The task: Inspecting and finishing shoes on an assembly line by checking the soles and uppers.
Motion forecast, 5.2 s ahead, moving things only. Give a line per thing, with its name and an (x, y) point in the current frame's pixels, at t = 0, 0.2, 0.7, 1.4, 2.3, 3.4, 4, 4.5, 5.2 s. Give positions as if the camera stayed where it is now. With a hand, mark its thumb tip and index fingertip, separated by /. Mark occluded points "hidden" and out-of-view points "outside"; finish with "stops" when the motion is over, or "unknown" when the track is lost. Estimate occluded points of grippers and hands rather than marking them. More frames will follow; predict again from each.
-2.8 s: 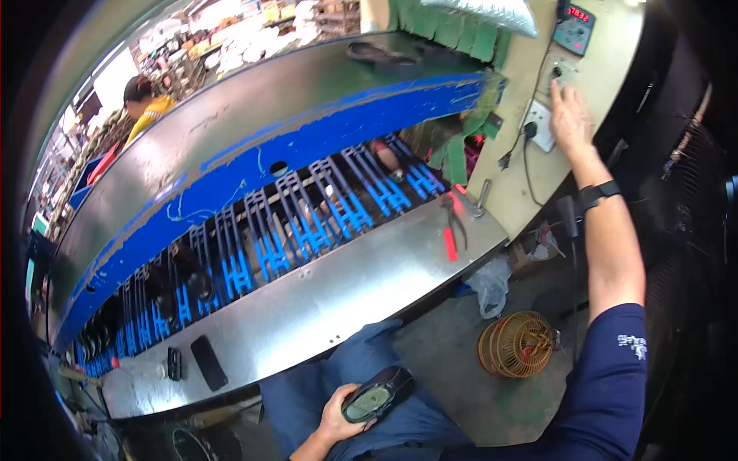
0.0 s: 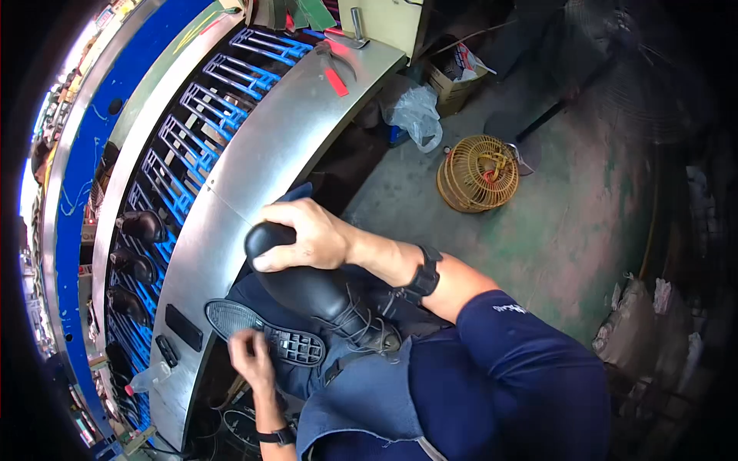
black lace-up shoe: (317, 290) (323, 303) (339, 282) (333, 287) (346, 265) (288, 373) (278, 383) (279, 381) (283, 378)
black rubber sole: (265, 333) (267, 332) (262, 351) (265, 354) (267, 341) (253, 361) (253, 369) stops
left hand: (265, 343)/(259, 344) (210, 304)/(208, 303) (188, 357)/(197, 318) (182, 355)/(201, 320) (193, 320)/(213, 301) (197, 373)/(227, 343) (201, 386)/(227, 351) (202, 385)/(226, 347) (210, 387)/(230, 346)
right hand: (254, 263)/(250, 228) (289, 295)/(276, 269) (345, 256)/(329, 283) (346, 260)/(322, 301) (367, 253)/(322, 268) (295, 364)/(281, 359) (297, 360)/(293, 358) (300, 354)/(295, 354) (304, 350)/(306, 352)

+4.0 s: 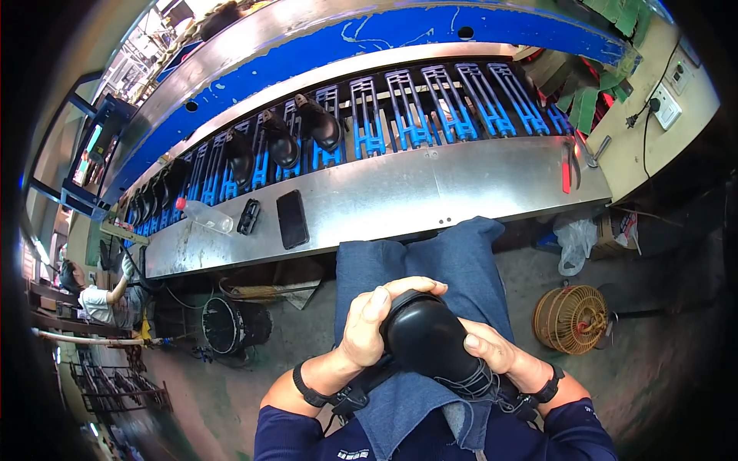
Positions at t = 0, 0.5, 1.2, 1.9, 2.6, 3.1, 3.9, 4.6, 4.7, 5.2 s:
black lace-up shoe: (436, 343) (442, 343) (444, 343) (450, 333) (493, 319) (407, 307) (424, 323) (437, 298) (434, 279) (432, 251)
black rubber sole: (398, 313) (406, 313) (412, 314) (416, 304) (470, 282) (426, 265) (443, 291) (439, 316) (438, 307) (435, 273)
left hand: (381, 289)/(432, 284) (389, 290)/(439, 282) (396, 298)/(444, 285) (446, 340)/(423, 269) (469, 307)/(469, 258) (386, 281)/(408, 260) (391, 285)/(429, 282) (432, 299)/(419, 259) (436, 290)/(422, 255) (434, 265)/(419, 242)
right hand: (464, 337)/(433, 333) (472, 335)/(439, 332) (472, 335)/(445, 337) (478, 323)/(446, 319) (512, 289)/(472, 284) (433, 339)/(438, 313) (458, 351)/(450, 323) (420, 268)/(415, 226) (423, 264)/(417, 227) (444, 269)/(447, 242)

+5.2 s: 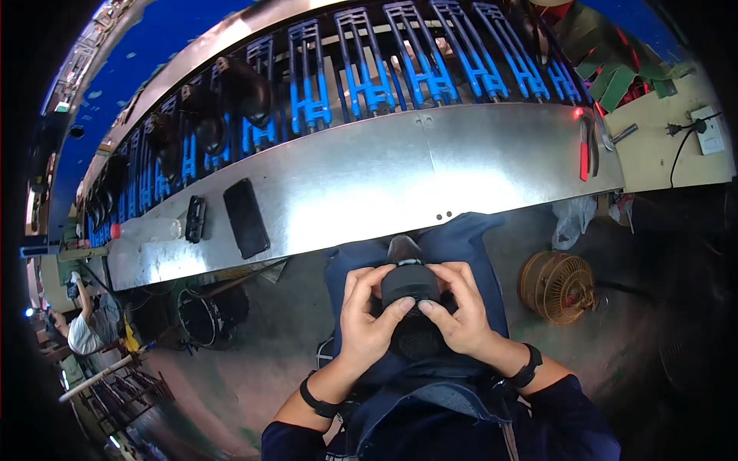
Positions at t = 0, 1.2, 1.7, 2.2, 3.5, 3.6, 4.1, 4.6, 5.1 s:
black lace-up shoe: (408, 282) (331, 325) (333, 287) (439, 299) hidden hidden (258, 96) stops
black rubber sole: (413, 313) (390, 367) (410, 284) (528, 335) hidden hidden hidden hidden hidden
black lace-up shoe: hidden hidden hidden hidden hidden hidden (509, 118) (492, 130) (485, 127)
left hand: (412, 301)/(391, 271) (405, 362)/(397, 330) (370, 310)/(376, 280) (437, 352)/(440, 323) (289, 100)/(275, 95) (290, 121)/(278, 108) (468, 124)/(488, 73) unknown
right hand: (424, 306)/(428, 267) (418, 353)/(410, 347) (414, 319)/(419, 268) (547, 312)/(529, 297) (519, 64)/(535, 54) (507, 61)/(523, 47) (532, 159)/(544, 139) (512, 178)/(531, 156) (513, 177)/(526, 155)

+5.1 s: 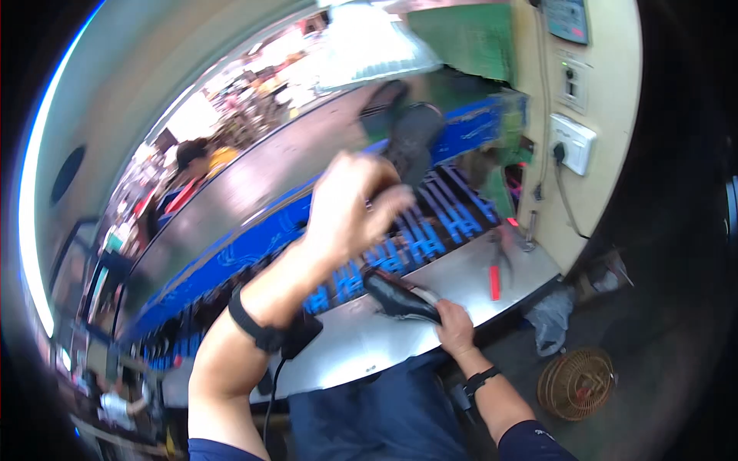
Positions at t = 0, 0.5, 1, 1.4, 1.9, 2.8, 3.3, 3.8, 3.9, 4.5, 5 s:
black lace-up shoe: (401, 297) (392, 330) (392, 414) (383, 422) outside outside outside outside outside outside outside
black rubber sole: (412, 144) (336, 405) (370, 401) (343, 422) (331, 425) (321, 448) (320, 452) (337, 442) (342, 442) (371, 423) (376, 420)
left hand: (402, 203)/(392, 186) (359, 460)/(355, 457) (294, 389)/(300, 389) (249, 424)/(262, 409) (231, 436)/(269, 424) (243, 458)/(283, 445) (249, 460)/(287, 447) outside/(275, 455) outside/(278, 454) outside/(298, 437) outside/(306, 431)
right hand: (441, 325)/(441, 304) (406, 316)/(401, 287) (376, 402)/(373, 386) (377, 410)/(377, 397) outside/(340, 452) outside/(325, 460) outside/(328, 460) outside outside (363, 443)/(342, 440) (371, 432)/(339, 440)

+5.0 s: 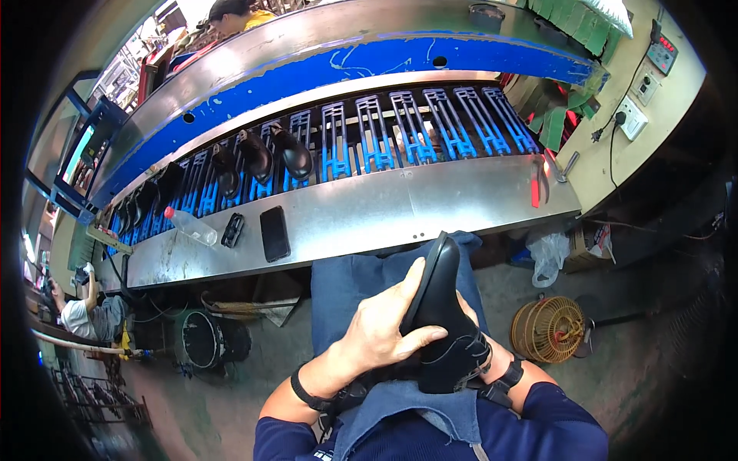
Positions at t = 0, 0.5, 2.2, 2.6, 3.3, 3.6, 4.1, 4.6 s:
black lace-up shoe: (447, 320) (360, 323) (352, 281) (397, 288) (384, 258) (385, 256) (385, 278) (423, 306)
black rubber sole: (420, 290) (375, 275) (392, 333) (402, 321) (389, 276) (388, 271) (389, 299) (427, 333)
left hand: (440, 333)/(421, 262) (330, 287)/(356, 268) (336, 265)/(360, 266) (395, 314)/(380, 289) (390, 280)/(377, 263) (388, 276)/(377, 255) (391, 314)/(385, 261) (423, 358)/(401, 286)
right hand: (453, 285)/(415, 295) (394, 304)/(403, 293) (365, 316)/(341, 246) (383, 271)/(384, 248) (397, 280)/(399, 254) (398, 279)/(401, 253) (405, 293)/(382, 273) (470, 283)/(421, 278)

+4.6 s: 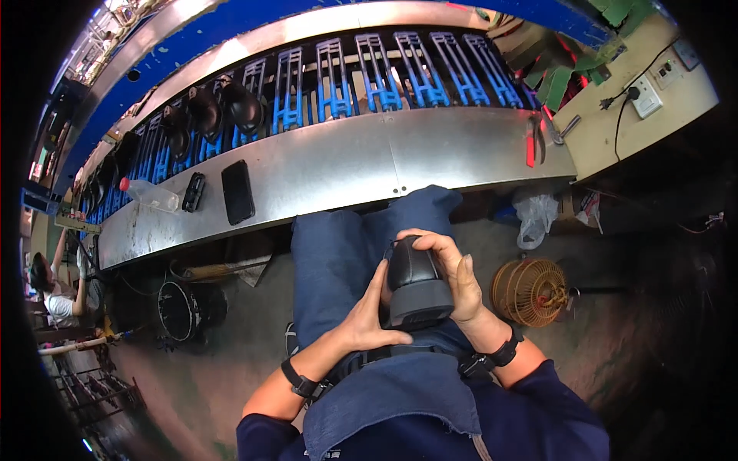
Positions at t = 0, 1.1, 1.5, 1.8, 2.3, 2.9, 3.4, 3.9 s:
black lace-up shoe: (415, 277) (387, 258) (351, 275) (408, 268) (397, 248) (329, 272) (417, 254) (423, 236)
black rubber sole: (421, 309) (341, 253) (368, 232) (409, 219) (397, 191) hidden hidden hidden
left hand: (415, 334)/(388, 250) (379, 292)/(318, 228) (350, 291)/(344, 243) (415, 290)/(374, 238) (406, 232)/(389, 187) (319, 262)/(300, 244) (400, 306)/(384, 245) (414, 287)/(412, 223)
right hand: (475, 254)/(415, 244) (421, 330)/(414, 244) (365, 293)/(378, 240) (408, 261)/(406, 193) (396, 219)/(395, 175) (366, 268)/(358, 230) (470, 209)/(456, 202) (455, 191)/(449, 190)

